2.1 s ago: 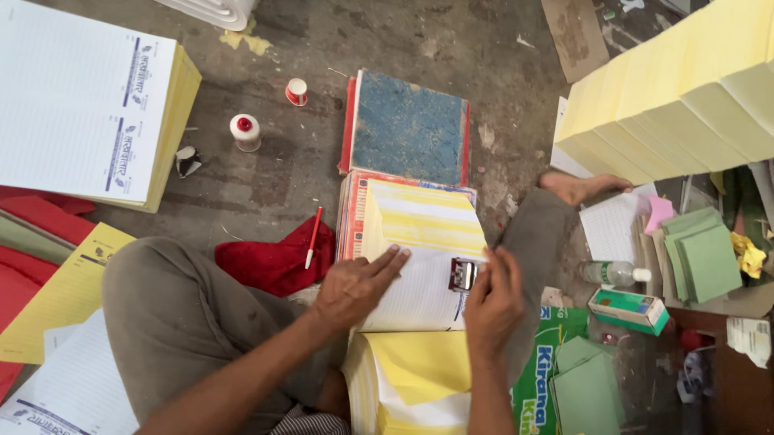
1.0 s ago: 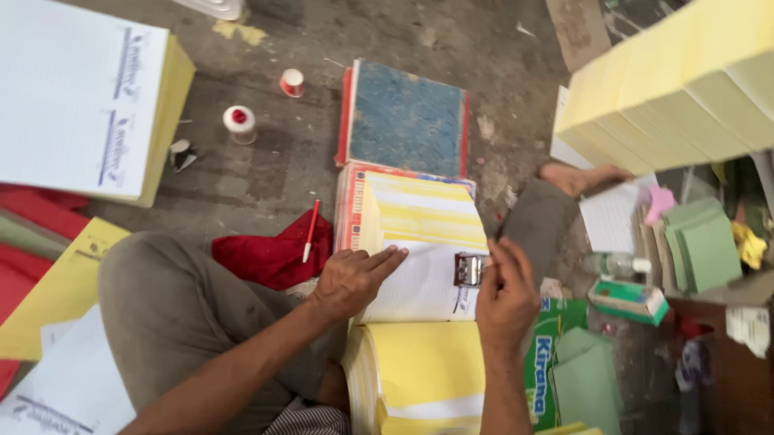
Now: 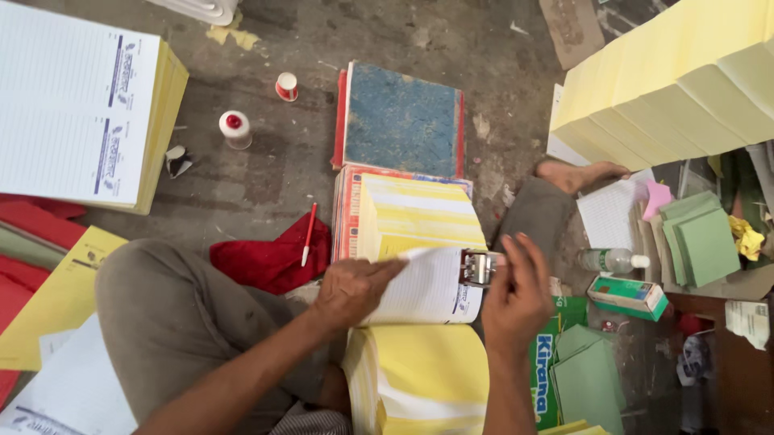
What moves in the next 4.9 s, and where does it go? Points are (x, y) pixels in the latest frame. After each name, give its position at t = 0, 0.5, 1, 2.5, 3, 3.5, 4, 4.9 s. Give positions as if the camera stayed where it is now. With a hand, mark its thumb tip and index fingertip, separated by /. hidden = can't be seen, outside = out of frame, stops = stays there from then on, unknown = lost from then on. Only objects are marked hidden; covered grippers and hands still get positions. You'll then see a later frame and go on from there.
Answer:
left hand: (385, 279)/(408, 262) (391, 282)/(410, 269) (392, 285)/(411, 268) (397, 314)/(419, 290) (401, 324)/(423, 301) (396, 328)/(421, 303) (404, 337)/(425, 312) (395, 316)/(421, 293)

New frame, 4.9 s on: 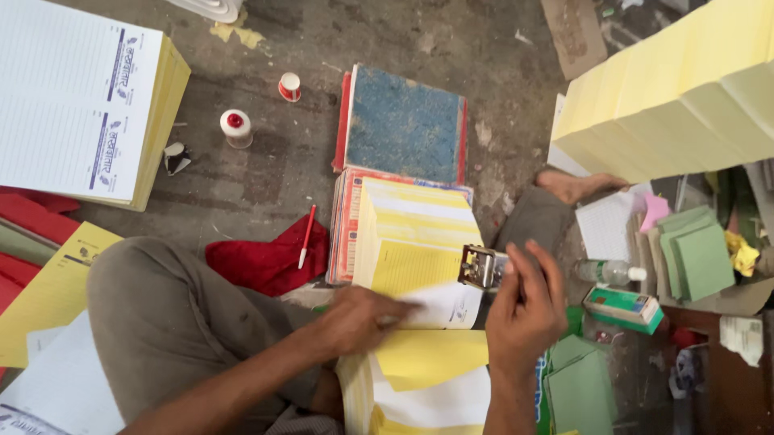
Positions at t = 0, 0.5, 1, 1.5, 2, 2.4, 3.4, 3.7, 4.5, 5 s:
metal numbering stamp: (484, 268) (484, 268) (481, 262) (475, 273) (474, 270) (481, 266) (474, 265) (472, 275) (468, 278) (464, 278)
left hand: (394, 323)/(421, 300) (398, 329)/(421, 309) (396, 333)/(423, 305) (400, 341)/(423, 310) (395, 346)/(424, 313) (395, 325)/(417, 303) (399, 337)/(417, 314) (382, 280)/(405, 260) (391, 286)/(408, 259) (390, 289)/(403, 258)
right hand: (512, 270)/(514, 254) (514, 270)/(516, 253) (511, 265)/(512, 248) (504, 272)/(506, 255) (503, 268)/(504, 252) (510, 268)/(509, 252) (505, 268)/(505, 251) (496, 270)/(495, 251) (489, 269)/(488, 250) (486, 267)/(484, 250)

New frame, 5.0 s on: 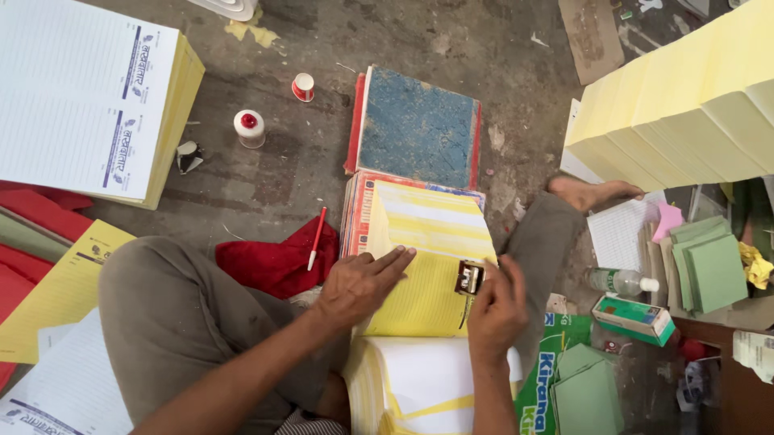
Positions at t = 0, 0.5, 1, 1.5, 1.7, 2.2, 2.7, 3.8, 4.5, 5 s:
metal numbering stamp: (472, 279) (471, 281) (475, 275) (471, 280) (494, 268) (490, 279) (484, 272) (477, 277) (488, 269) (504, 270)
left hand: (396, 287)/(410, 257) (395, 280)/(409, 255) (398, 278)/(409, 253) (390, 276)/(406, 255) (379, 279)/(402, 260) (403, 336)/(419, 307) (407, 332)/(428, 298) (391, 280)/(403, 254) (386, 273)/(409, 254) (400, 305)/(415, 291)
right hand: (495, 269)/(494, 252) (496, 272)/(494, 252) (497, 265)/(495, 246) (493, 271)/(490, 254) (525, 275)/(527, 259) (515, 274)/(517, 258) (512, 270)/(514, 253) (496, 264)/(493, 250) (512, 266)/(511, 250) (533, 267)/(539, 253)

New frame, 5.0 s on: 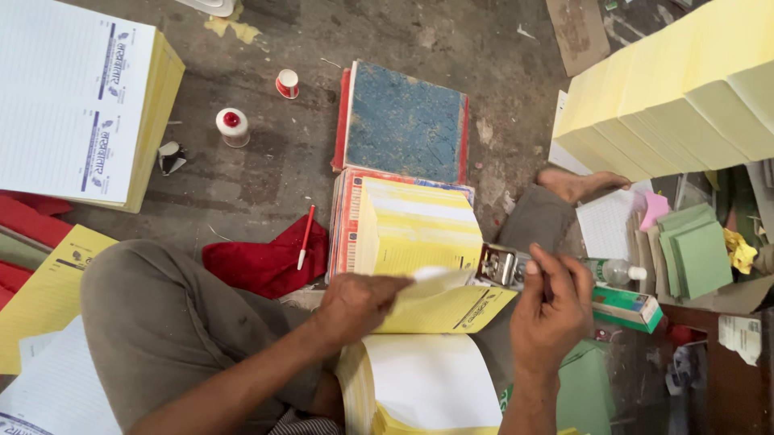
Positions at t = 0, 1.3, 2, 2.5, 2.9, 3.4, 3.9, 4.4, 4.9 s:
metal numbering stamp: (502, 267) (478, 263) (467, 272) (467, 273) (469, 274) (467, 271) stops
left hand: (398, 302)/(413, 288) (411, 348)/(435, 310) (376, 273)/(401, 250) (376, 274)/(400, 250) (391, 280)/(405, 252) (390, 278)/(403, 247) (388, 274)/(404, 247) (389, 272)/(408, 244) (377, 268)/(404, 245)
right hand: (530, 263)/(536, 249) (507, 261)/(505, 246) (488, 261)/(484, 243) (486, 260)/(483, 242) (491, 263)/(490, 244) (488, 261)/(487, 242) (489, 261)/(486, 241) stops

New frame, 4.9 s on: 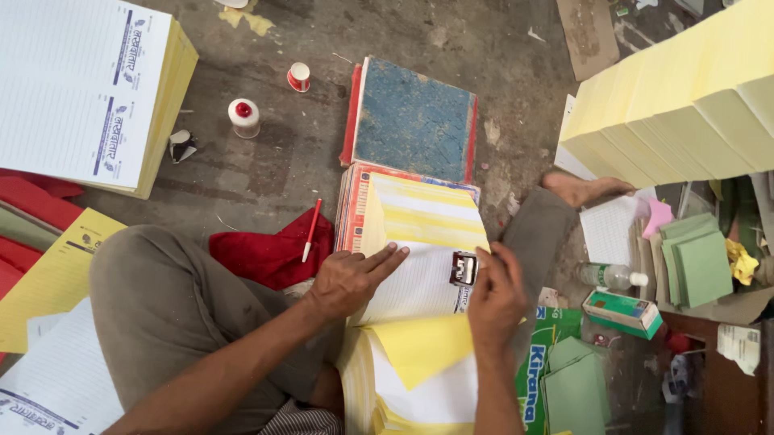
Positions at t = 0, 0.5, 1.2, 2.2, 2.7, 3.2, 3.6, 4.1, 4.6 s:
metal numbering stamp: (466, 268) (471, 271) (483, 267) (492, 271) (467, 272) stops
left hand: (378, 266)/(405, 244) (383, 269)/(410, 246) (407, 333)/(429, 312) (375, 279)/(401, 259) (389, 268)/(402, 246) (393, 271)/(408, 246) (407, 317)/(421, 280) (402, 294)/(412, 264) (406, 304)/(418, 271)
right hand: (485, 260)/(483, 240) (490, 264)/(485, 247) (511, 270)/(511, 253) (522, 270)/(524, 255) (491, 266)/(487, 246) stops

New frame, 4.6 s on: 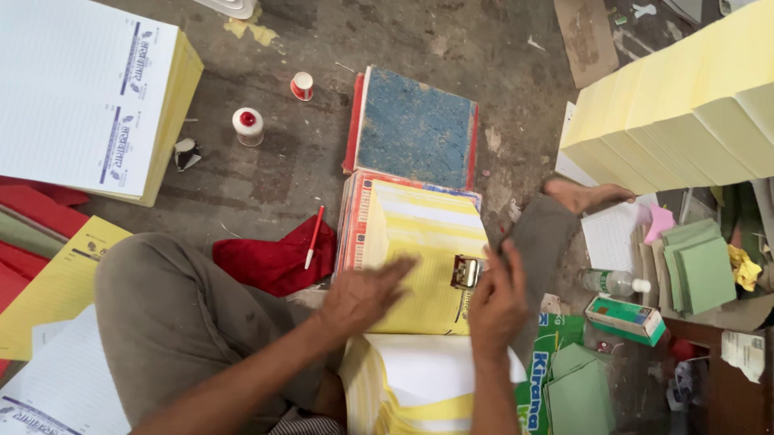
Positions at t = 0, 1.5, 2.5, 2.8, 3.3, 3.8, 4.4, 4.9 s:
metal numbering stamp: (469, 272) (467, 271) (462, 269) (476, 256) (473, 260) (474, 261) (465, 270) (467, 267)
left hand: (404, 305)/(416, 272) (391, 281)/(406, 251) (388, 273)/(399, 246) (403, 324)/(425, 301) (405, 331)/(431, 299) (403, 341)/(425, 323) (392, 285)/(409, 253) (393, 286)/(413, 253)
right hand: (491, 266)/(487, 245) (489, 263)/(487, 243) (488, 262)/(482, 243) (507, 261)/(503, 244) (506, 267)/(500, 248) (506, 265)/(501, 246) (489, 261)/(483, 241) (491, 261)/(485, 243)

